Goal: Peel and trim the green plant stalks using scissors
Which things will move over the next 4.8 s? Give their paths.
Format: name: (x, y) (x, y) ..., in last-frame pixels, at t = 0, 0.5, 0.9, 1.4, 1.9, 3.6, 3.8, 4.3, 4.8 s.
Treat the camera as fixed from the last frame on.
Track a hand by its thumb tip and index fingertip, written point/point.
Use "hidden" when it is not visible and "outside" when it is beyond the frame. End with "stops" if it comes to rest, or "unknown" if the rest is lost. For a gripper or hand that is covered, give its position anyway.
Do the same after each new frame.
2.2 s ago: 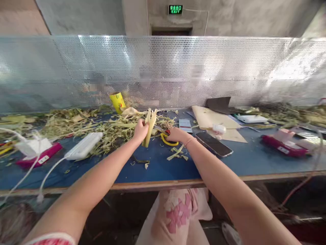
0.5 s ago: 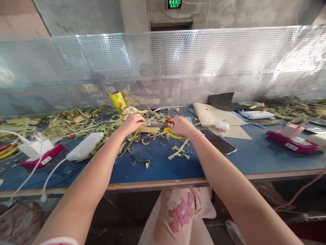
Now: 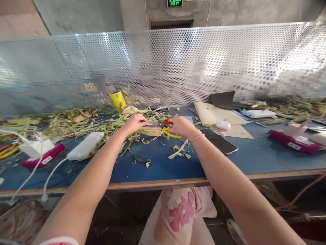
bundle of pale green plant strips: (150, 131) (150, 131) (150, 131) (150, 131) (152, 127) (156, 128) (154, 127) (152, 123) (149, 122)
scissors with red and yellow handles: (165, 127) (165, 127) (164, 128) (161, 136) (160, 139) stops
left hand: (148, 123)/(147, 125) (148, 123)/(147, 126) (141, 118)/(141, 121) (138, 115)/(138, 118) (151, 119)/(149, 121) (154, 121)/(154, 125) (151, 118)/(152, 122) (159, 122)/(156, 122) (154, 119)/(151, 120)
right hand: (169, 130)/(167, 125) (170, 130)/(169, 127) (170, 129)/(169, 128) (164, 133)/(166, 132) (155, 122)/(156, 123) (158, 122)/(166, 117) (159, 122)/(165, 117) (155, 123)/(159, 120) (155, 130)/(155, 126)

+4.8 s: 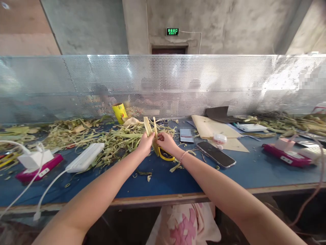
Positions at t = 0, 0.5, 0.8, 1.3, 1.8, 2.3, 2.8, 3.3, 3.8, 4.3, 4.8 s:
bundle of pale green plant strips: (153, 135) (152, 135) (152, 134) (153, 132) (144, 131) (153, 128) (147, 128) (150, 124) (156, 125) (162, 127) (164, 135)
right hand: (157, 142)/(157, 138) (155, 142)/(158, 139) (155, 140)/(157, 139) (158, 142)/(157, 140) (150, 140)/(145, 144) (154, 135)/(154, 138) (166, 139)/(169, 142) (171, 136)/(170, 141) (164, 134)/(160, 137) (160, 138)/(155, 136) (165, 130)/(164, 133)

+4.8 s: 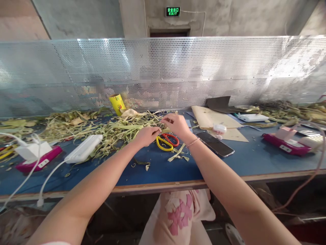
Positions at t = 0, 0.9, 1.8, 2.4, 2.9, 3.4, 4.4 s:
bundle of pale green plant strips: (162, 126) (149, 117) (155, 116) (155, 116) (159, 116) stops
left hand: (160, 131)/(160, 135) (151, 120)/(150, 125) (156, 122)/(155, 125) (156, 122)/(156, 125) (159, 122)/(158, 127) (159, 123)/(157, 128) (157, 123)/(155, 127)
right hand: (163, 121)/(161, 123) (160, 129)/(154, 130) (159, 125)/(157, 125) (159, 127)/(157, 128) (160, 127)/(159, 128) (162, 129)/(160, 128) (160, 128)/(156, 129)

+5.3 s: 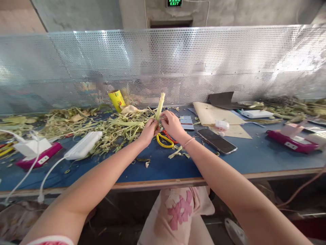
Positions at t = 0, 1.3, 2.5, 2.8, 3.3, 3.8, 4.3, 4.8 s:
bundle of pale green plant strips: (159, 112) (159, 111) (154, 106) (140, 102) (154, 106) (163, 111) (164, 110) (155, 114)
left hand: (158, 121)/(157, 124) (158, 120)/(155, 124) (153, 114)/(157, 116) (138, 107)/(143, 109) (149, 110)/(154, 111) (158, 115)/(161, 119) (159, 117)/(162, 120) (152, 120)/(151, 124)
right hand: (164, 121)/(161, 119) (161, 118)/(157, 118) (161, 118)/(161, 116) (162, 117)/(161, 120) (158, 122)/(160, 123) (158, 119)/(156, 123) (159, 121)/(162, 125) (156, 126)/(156, 129)

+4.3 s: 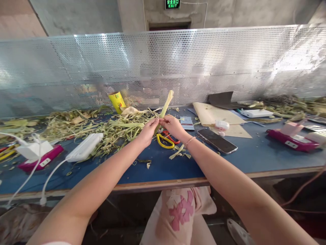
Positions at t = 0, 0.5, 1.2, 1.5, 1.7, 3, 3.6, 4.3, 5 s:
bundle of pale green plant strips: (164, 111) (156, 115) (153, 115) (154, 115) (154, 116) (149, 123) (158, 128) (159, 125) (163, 123)
left hand: (160, 118)/(162, 121) (152, 122)/(152, 125) (147, 117)/(146, 125) (145, 117)/(145, 125) (145, 117)/(145, 125) (148, 114)/(149, 122) (159, 125)/(154, 124) (160, 127)/(159, 127) (160, 127)/(159, 128)
right hand: (159, 122)/(162, 126) (156, 127)/(157, 130) (152, 130)/(152, 135) (152, 131)/(154, 135) (151, 131)/(154, 135) (160, 125)/(159, 130) (161, 130)/(160, 135) (162, 126)/(158, 126) (162, 122)/(161, 121)

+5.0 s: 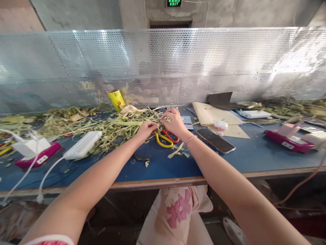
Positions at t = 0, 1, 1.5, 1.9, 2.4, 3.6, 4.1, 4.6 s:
bundle of pale green plant strips: (162, 122) (159, 124) (158, 124) (158, 125) (159, 125) stops
right hand: (162, 121)/(160, 120) (161, 124)/(159, 126) (160, 125)/(159, 127) (160, 126)/(159, 127) (160, 128)/(158, 130) stops

